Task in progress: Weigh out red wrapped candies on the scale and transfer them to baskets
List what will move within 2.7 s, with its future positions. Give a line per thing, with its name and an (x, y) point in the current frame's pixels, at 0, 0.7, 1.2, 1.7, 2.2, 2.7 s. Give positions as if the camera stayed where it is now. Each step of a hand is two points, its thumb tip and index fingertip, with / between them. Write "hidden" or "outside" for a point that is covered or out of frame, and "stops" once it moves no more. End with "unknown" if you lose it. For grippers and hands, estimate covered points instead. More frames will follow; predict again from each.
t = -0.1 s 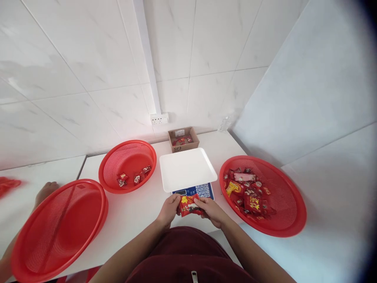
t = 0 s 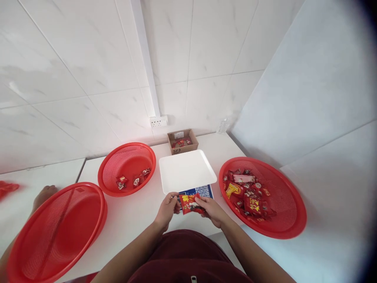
red, yellow and white candy packet: (190, 203) (186, 170) stops
red and white patterned candy: hidden hidden hidden hidden (257, 190) (198, 202)
red candy packet: hidden hidden hidden hidden (264, 180) (210, 190)
left hand: (179, 194)/(180, 196) (184, 207)/(182, 207) (191, 211)/(187, 210) (198, 211)/(194, 210) (226, 203)/(221, 200) (207, 205)/(198, 198)
right hand: (194, 194)/(193, 200) (250, 199)/(253, 192) (258, 198)/(258, 193) unknown

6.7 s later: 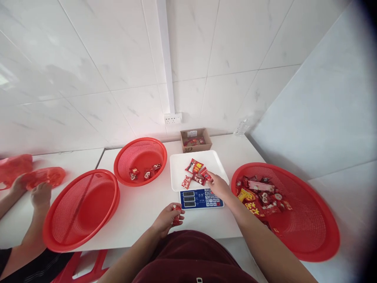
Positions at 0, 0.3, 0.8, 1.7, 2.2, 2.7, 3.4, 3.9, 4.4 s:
small red wrapped candy: (177, 214) (177, 214) (181, 214) (186, 212) (186, 212) (184, 210) (192, 173) stops
left hand: (183, 212)/(181, 207) (183, 216)/(181, 206) (187, 215)/(184, 207) (191, 210)/(186, 207) (190, 209)/(186, 207) (188, 213)/(184, 206) (187, 182)/(181, 177) (184, 208)/(182, 206) (188, 208)/(185, 206)
right hand: (208, 180)/(207, 171) (234, 183)/(232, 179) unknown

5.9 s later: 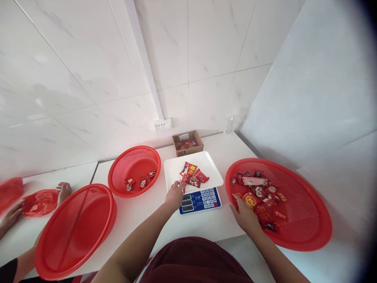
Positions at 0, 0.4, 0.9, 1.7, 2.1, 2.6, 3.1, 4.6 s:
red plastic basket: (134, 171) (134, 171) (134, 171) (135, 171) (134, 179) (67, 233) stops
red plastic basket: (75, 230) (75, 230) (75, 230) (75, 230) (59, 236) (92, 181) (135, 182) (135, 182)
left hand: (180, 193)/(186, 184) (182, 187)/(186, 180) (172, 216)/(174, 213) (133, 188)/(112, 189) (115, 194)/(100, 190) (112, 193)/(115, 182) (111, 198)/(126, 186) (180, 191)/(179, 178)

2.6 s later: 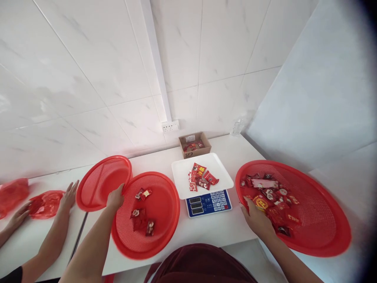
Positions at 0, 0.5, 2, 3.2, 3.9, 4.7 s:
red plastic basket: (104, 182) (144, 178) stops
red plastic basket: (292, 207) (291, 206) (294, 206) (286, 201) stops
red, yellow and white candy packet: (199, 170) (199, 170) (199, 170) (199, 170) (199, 170) (168, 172)
dark red candy with white print: (204, 184) (204, 184) (204, 184) (202, 184) (165, 178) (138, 184)
left hand: (120, 195)/(123, 183) (119, 200)/(134, 188) (190, 192)/(188, 180) (166, 204)/(162, 196) (162, 209)/(161, 203) (159, 205)/(161, 200)
right hand: (242, 204)/(243, 197) (242, 204)/(243, 197) (243, 204)/(243, 197) (204, 188)/(203, 180) (180, 175)/(180, 164) (177, 168)/(178, 160)

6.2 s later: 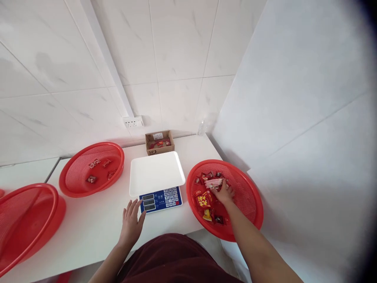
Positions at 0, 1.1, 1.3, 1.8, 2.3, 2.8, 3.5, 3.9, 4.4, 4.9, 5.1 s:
red packet with yellow characters: (203, 200) (199, 202) (195, 202) (191, 202) (186, 202) (126, 170) stops
small red candy with white picture: hidden hidden hidden hidden hidden (167, 185) (150, 197) (160, 183) (158, 177) stops
small red wrapped candy: hidden hidden hidden hidden hidden hidden hidden (133, 209) (127, 212) (137, 196) (146, 174)
small red wrapped candy: hidden hidden hidden hidden hidden hidden (143, 209) (135, 206) (131, 208) (151, 203) (162, 200)
left hand: (142, 211)/(142, 201) (147, 217)/(148, 207) (141, 216)/(144, 206) (138, 212)/(142, 203) (134, 210)/(138, 201) (129, 211)/(133, 202) (143, 200)/(146, 201) (131, 203)/(132, 203) (127, 206)/(128, 203) (137, 193)/(136, 195) (139, 177)/(139, 172)
right hand: (212, 188)/(225, 179) (204, 199)/(208, 196) (208, 197)/(208, 198) (216, 195)/(223, 184) (209, 197)/(212, 198) (164, 172)/(167, 172) (151, 189)/(152, 192) (164, 182)/(167, 172) (145, 187)/(146, 180) (145, 200)/(149, 198) (159, 198)/(161, 196)

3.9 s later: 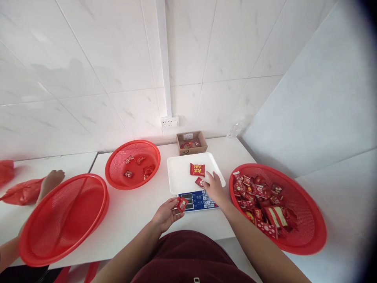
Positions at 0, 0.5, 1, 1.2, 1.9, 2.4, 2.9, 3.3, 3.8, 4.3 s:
small red wrapped candy: (179, 206) (174, 208) (183, 193) (189, 172) stops
small red wrapped candy: (183, 203) (180, 204) (198, 202) (209, 200) hidden hidden hidden hidden hidden hidden
red wrapped candy: hidden hidden hidden hidden hidden hidden (239, 188) (225, 172) (201, 171) (202, 172)
left hand: (179, 199)/(179, 199) (177, 202)/(176, 200) (186, 190)/(183, 192) (188, 175)/(181, 170) (180, 207)/(179, 206) (177, 210)/(176, 209) (174, 213)/(174, 211) stops
right hand: (204, 182)/(206, 172) (188, 185)/(187, 178) (194, 198)/(195, 197) (206, 197)/(207, 196) (243, 194)/(245, 186) (243, 180)/(237, 176) (242, 194)/(242, 185) (224, 176)/(225, 170) (199, 182)/(198, 177) (202, 183)/(201, 183)

